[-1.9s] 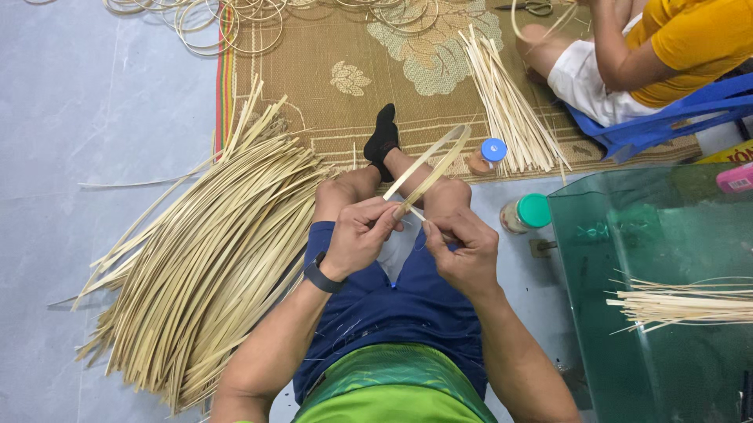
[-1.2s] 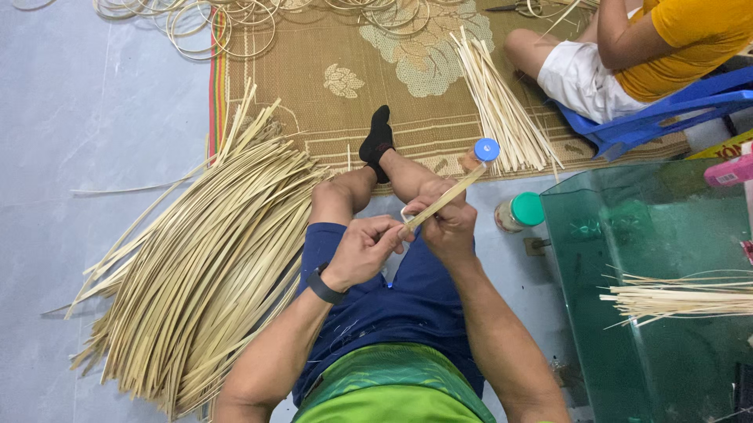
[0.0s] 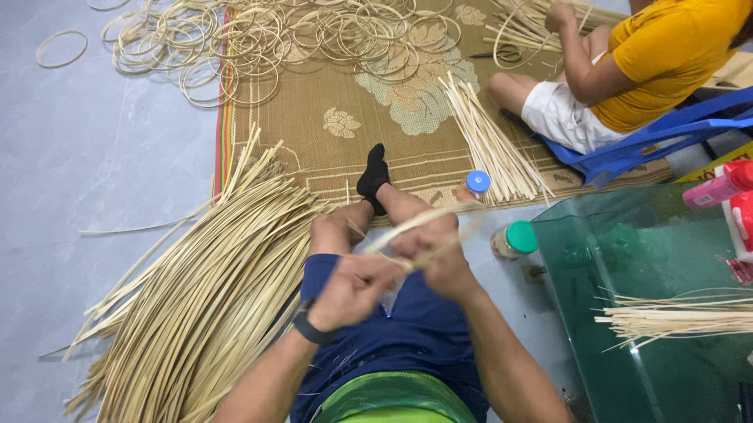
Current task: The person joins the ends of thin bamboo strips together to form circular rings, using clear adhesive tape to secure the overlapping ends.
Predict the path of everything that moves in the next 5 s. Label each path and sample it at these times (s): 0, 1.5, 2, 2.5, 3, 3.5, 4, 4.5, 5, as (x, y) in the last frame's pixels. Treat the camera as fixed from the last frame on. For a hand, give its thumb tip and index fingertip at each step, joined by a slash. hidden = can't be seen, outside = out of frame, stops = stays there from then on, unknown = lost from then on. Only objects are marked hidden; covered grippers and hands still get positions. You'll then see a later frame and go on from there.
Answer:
bamboo strip ring: (418, 237) (426, 240) (428, 318) (414, 328) (341, 300) (330, 316) (339, 331) (344, 331) (331, 289)
thin pale binding strip: (400, 263) (388, 247) (378, 275) (385, 266) (393, 270) (387, 271) (387, 279) (392, 279) (397, 251)
left hand: (402, 282)/(411, 279) (393, 258)/(397, 246) (364, 267)/(371, 264) (387, 270)/(387, 272) (392, 272)/(397, 274) (384, 255)/(390, 273) (387, 261)/(390, 279) (393, 261)/(398, 272) (396, 224)/(405, 244)
right hand: (403, 249)/(403, 259) (400, 256)/(392, 255) (384, 265)/(383, 264) (400, 273)/(397, 266) (398, 279)/(394, 274) (393, 271)/(392, 273) (394, 278)/(393, 280) (398, 279)/(401, 279) (411, 248)/(407, 249)

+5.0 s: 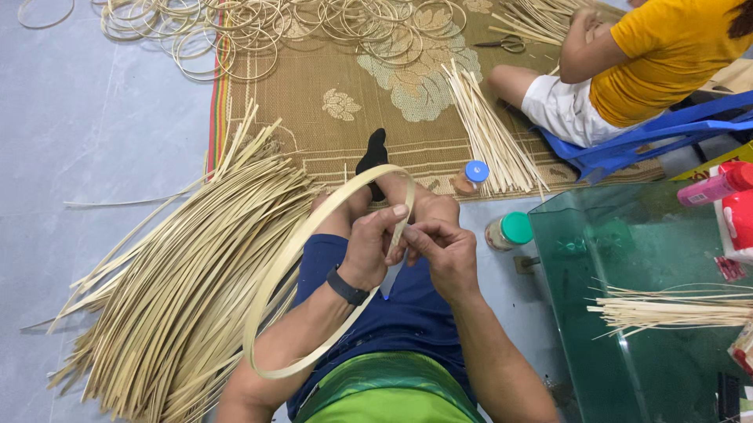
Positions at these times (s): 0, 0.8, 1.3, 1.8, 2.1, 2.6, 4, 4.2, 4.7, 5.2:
bamboo strip ring: (329, 270) (331, 268) (437, 222) (460, 207) (457, 221) (448, 225) (419, 263) (421, 269) (410, 244) (404, 270)
left hand: (397, 208)/(405, 228) (402, 209)/(403, 231) (374, 192)/(373, 183) (415, 226)/(418, 213) (421, 235)/(430, 220) (416, 241)/(422, 223) (384, 202)/(385, 223) (385, 194)/(378, 219) (354, 184)/(353, 206) (380, 200)/(375, 222)
right hand: (411, 232)/(407, 233) (412, 230)/(412, 233) (578, 221)/(555, 219) (430, 220)/(422, 231) (437, 232)/(431, 244) (429, 232)/(431, 242) (400, 209)/(431, 206) (400, 204)/(424, 208) (474, 185)/(453, 203) (431, 200)/(431, 221)

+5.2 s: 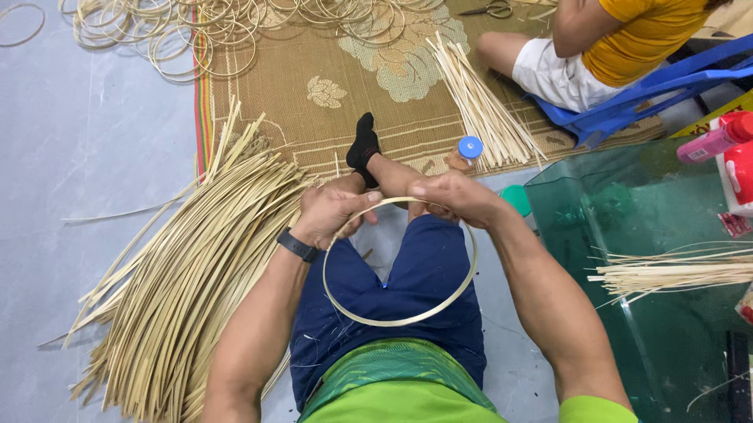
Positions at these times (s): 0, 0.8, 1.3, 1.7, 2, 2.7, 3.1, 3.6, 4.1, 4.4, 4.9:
bamboo strip ring: (400, 261) (401, 210) (399, 230) (400, 206) (396, 191) hidden hidden hidden hidden hidden hidden
bamboo strip bent into a ring: hidden hidden hidden hidden hidden hidden (276, 259) (263, 251) (293, 280) (475, 261) (386, 293)
left hand: (369, 192)/(366, 215) (329, 159)/(339, 178) (336, 170)/(334, 193) (319, 161)/(325, 184) (312, 163)/(323, 182) (311, 200)/(299, 195) (277, 264)/(265, 266) (263, 248)/(261, 253) (345, 268)/(341, 260) (252, 300)/(255, 303) (184, 222)/(198, 214)
right hand: (422, 187)/(424, 209) (480, 162)/(458, 177) (466, 161)/(466, 192) (485, 155)/(473, 185) (489, 163)/(475, 189) (452, 221)/(448, 228) (448, 221)/(450, 227) (448, 224)/(452, 230) (509, 204)/(501, 195) (676, 238)/(710, 241) (538, 186)/(555, 166)

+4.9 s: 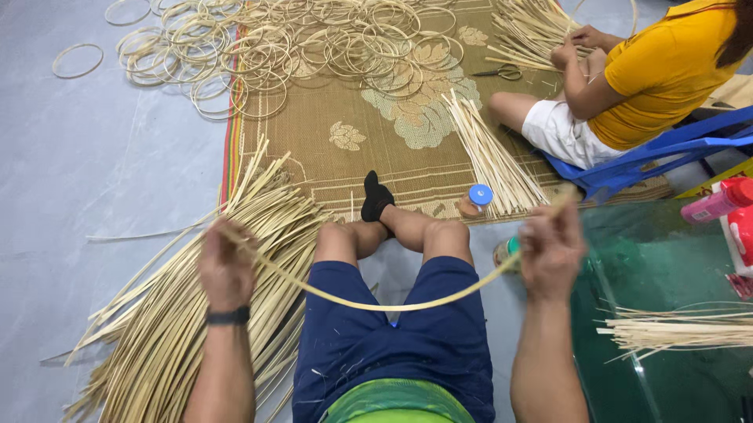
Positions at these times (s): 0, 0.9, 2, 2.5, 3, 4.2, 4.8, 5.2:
bamboo strip bent into a ring: (394, 308) (393, 269) (396, 227) (387, 240) (424, 205) (406, 224) (462, 281) (396, 227)
thin pale binding strip: hidden hidden hidden hidden (474, 249) (414, 249) (432, 303) (387, 271)
left hand: (219, 229)/(231, 223) (396, 246)/(393, 253) (357, 227)/(361, 240) (349, 239)/(357, 245) (399, 235)/(406, 242) (414, 255)/(414, 254) (426, 310)/(434, 316) (394, 270)/(399, 269)
right hand: (539, 220)/(554, 203) (417, 254)/(420, 236) (580, 233)/(585, 226) (626, 300)/(611, 282) (493, 256)/(486, 245) (419, 240)/(423, 225) (406, 251)/(408, 253) (401, 276)/(388, 265)

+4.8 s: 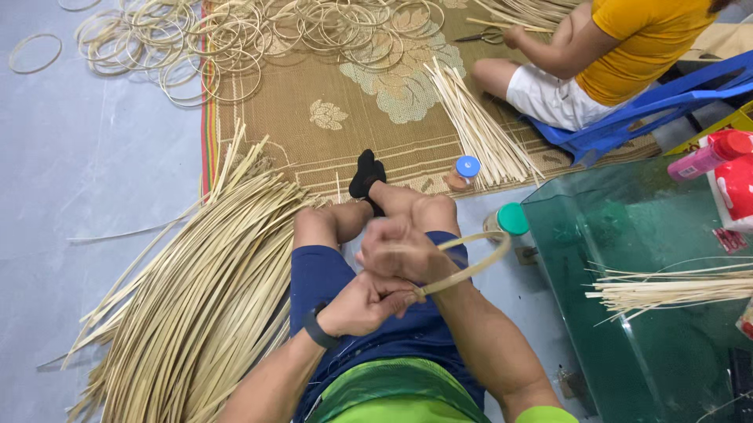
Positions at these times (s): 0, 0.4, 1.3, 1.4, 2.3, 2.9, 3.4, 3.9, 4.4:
bamboo strip bent into a ring: (445, 266) (373, 215) (375, 222) (353, 230) (361, 237) (351, 246) (339, 324) (352, 336) (369, 227)
thin pale binding strip: (415, 290) (367, 262) (366, 275) (364, 264) (349, 264) (337, 285) (352, 268) (348, 275) hidden
left hand: (410, 299)/(419, 303) (375, 260)/(380, 258) (376, 272)/(380, 270) (358, 251)/(366, 254) (343, 262)/(346, 247) (324, 281)/(329, 279) (346, 268)/(350, 267) (355, 263)/(344, 280) (327, 221)/(326, 220)
right hand: (386, 239)/(389, 241) (381, 266)/(366, 257) (373, 274)/(369, 268) (379, 303)/(374, 297) (367, 277)/(360, 277) (338, 274)/(336, 278) (359, 262)/(361, 259) (357, 275)/(360, 272) (432, 231)/(417, 241)

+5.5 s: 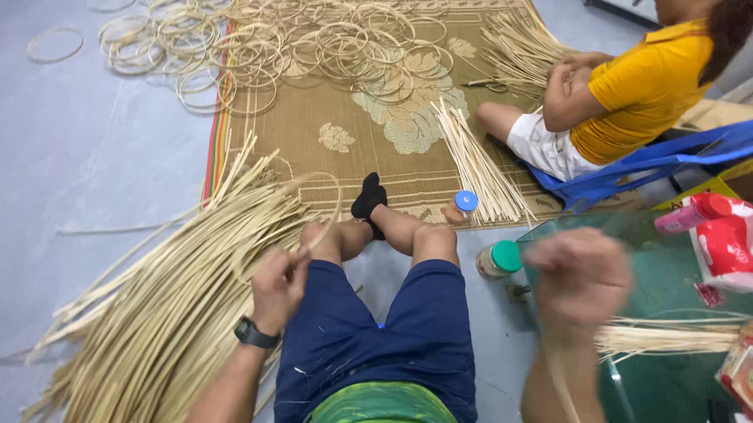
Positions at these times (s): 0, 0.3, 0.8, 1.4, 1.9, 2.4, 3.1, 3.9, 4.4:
bamboo strip bent into a ring: (288, 229) (385, 297) (401, 328) (404, 307) (393, 215) (385, 257) (382, 256) (399, 216) (405, 243)
left hand: (306, 258)/(303, 254) (342, 251)/(352, 251) (361, 232)/(359, 284) (357, 244)/(358, 270) (307, 200)/(321, 216) (333, 194)/(330, 212) (352, 211)/(355, 229) (316, 188)/(326, 209) (342, 179)/(342, 204)
right hand: (559, 242)/(558, 245) (376, 269)/(388, 243) (365, 278)/(376, 265) (405, 244)/(424, 248) (481, 217)/(451, 223) (465, 212)/(452, 235) (440, 227)/(436, 241) (491, 202)/(455, 207) (484, 192)/(458, 207)

